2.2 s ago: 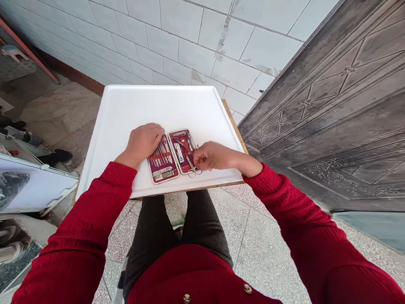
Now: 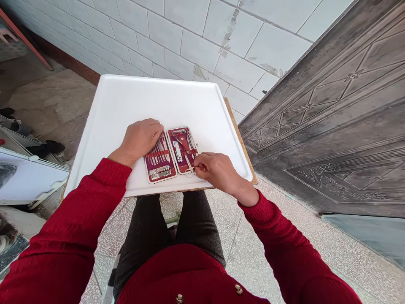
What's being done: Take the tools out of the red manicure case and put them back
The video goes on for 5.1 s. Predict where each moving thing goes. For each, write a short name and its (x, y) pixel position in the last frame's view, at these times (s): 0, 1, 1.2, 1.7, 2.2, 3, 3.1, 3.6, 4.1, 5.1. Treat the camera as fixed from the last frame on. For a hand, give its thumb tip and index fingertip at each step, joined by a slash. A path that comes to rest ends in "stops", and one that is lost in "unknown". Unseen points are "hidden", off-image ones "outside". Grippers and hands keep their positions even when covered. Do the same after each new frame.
small silver scissors: (190, 165) (190, 165) (189, 165) (189, 165) (198, 162) (188, 168) (188, 170) (189, 175) (190, 175) (219, 163)
right hand: (198, 168)/(195, 170) (199, 167)/(196, 169) (198, 168)/(195, 169) (197, 168)/(195, 169) (207, 166)/(204, 169) (196, 173)/(193, 178) (193, 177)/(190, 180) (191, 184)/(190, 177) (197, 176)/(196, 178) (221, 171)/(219, 173)

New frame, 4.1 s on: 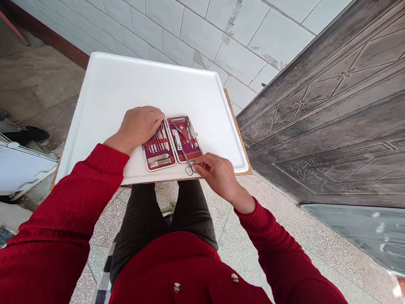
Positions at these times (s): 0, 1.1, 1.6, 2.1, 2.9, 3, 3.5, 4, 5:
small silver scissors: (189, 164) (221, 150) (212, 154) (192, 158) (187, 151) stops
right hand: (195, 165)/(194, 167) (223, 159)/(218, 162) (213, 160)/(210, 164) (200, 157)/(201, 162) (195, 150)/(193, 155) (194, 149)/(193, 154) (197, 148)/(197, 151) (191, 116)/(191, 118) (192, 118)/(190, 120)

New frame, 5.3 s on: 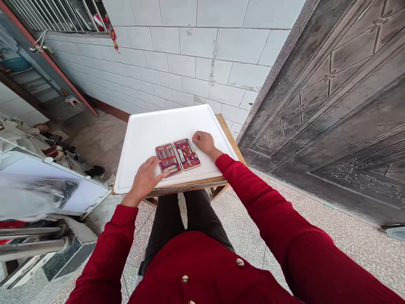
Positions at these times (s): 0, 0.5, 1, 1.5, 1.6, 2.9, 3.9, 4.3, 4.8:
pair of silver nail clippers: (171, 171) (171, 171) (173, 170) (175, 170) (176, 169) (151, 144) stops
right hand: (195, 139)/(194, 142) (195, 140)/(193, 142) (175, 173)/(172, 169) (180, 170)/(180, 169) (183, 169)/(183, 168) (169, 149)/(169, 152) (166, 156)/(166, 153) (163, 157)/(165, 155) (163, 152)/(164, 157)

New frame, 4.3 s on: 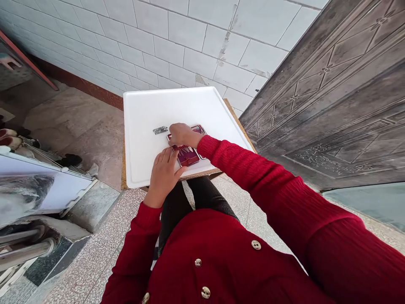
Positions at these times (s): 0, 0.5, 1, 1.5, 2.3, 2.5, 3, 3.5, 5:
thin metal manicure tools: hidden (175, 141) (175, 125) (167, 122) (170, 122) stops
left hand: (186, 166)/(179, 151) (185, 166)/(179, 155) (183, 166)/(179, 156) (183, 167)/(179, 156) (185, 166)/(180, 156) (185, 166)/(180, 156) (185, 166)/(180, 155) (183, 165)/(182, 158) (182, 166)/(184, 164)
right hand: (175, 144)/(175, 142) (173, 139)/(175, 145) (171, 120)/(170, 122) (167, 121)/(166, 122) (176, 142)/(173, 139) (175, 142)/(171, 139) (175, 142)/(175, 147) (172, 137)/(174, 143) (177, 138)/(174, 136)

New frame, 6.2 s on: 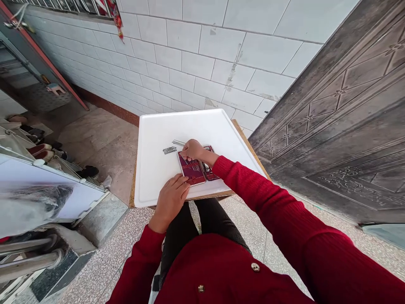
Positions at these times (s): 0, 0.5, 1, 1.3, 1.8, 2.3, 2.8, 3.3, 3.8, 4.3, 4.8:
thin metal manicure tools: (186, 159) (186, 160) (183, 153) (182, 149) (180, 143) stops
thin metal manicure tools: hidden hidden hidden hidden (191, 161) (191, 161) (192, 161) (192, 162) (184, 145) stops
right hand: (181, 158)/(184, 159) (183, 157)/(185, 161) (182, 159)/(183, 157) (183, 159)/(183, 155) (182, 143)/(181, 147) (185, 148)/(186, 150) (190, 159)/(190, 156) (190, 160)/(191, 164) (184, 143)/(184, 146) (182, 146)/(183, 147) (190, 158)/(191, 162)

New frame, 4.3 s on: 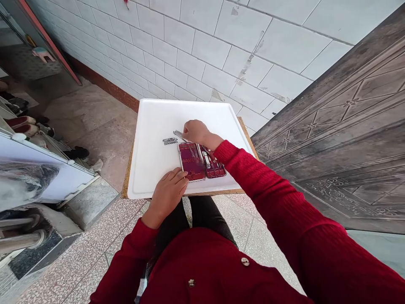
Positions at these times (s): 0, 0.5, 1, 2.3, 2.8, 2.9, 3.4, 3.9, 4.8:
flat metal manicure tool: hidden hidden (197, 152) (195, 153) (193, 153) (193, 152) (193, 148) (190, 142) (183, 130)
right hand: (185, 137)/(185, 138) (191, 151)/(192, 156) (183, 133)/(182, 137) (197, 152)/(196, 150) (195, 153)/(195, 156) (195, 152)/(194, 155) (194, 148)/(195, 147) unknown

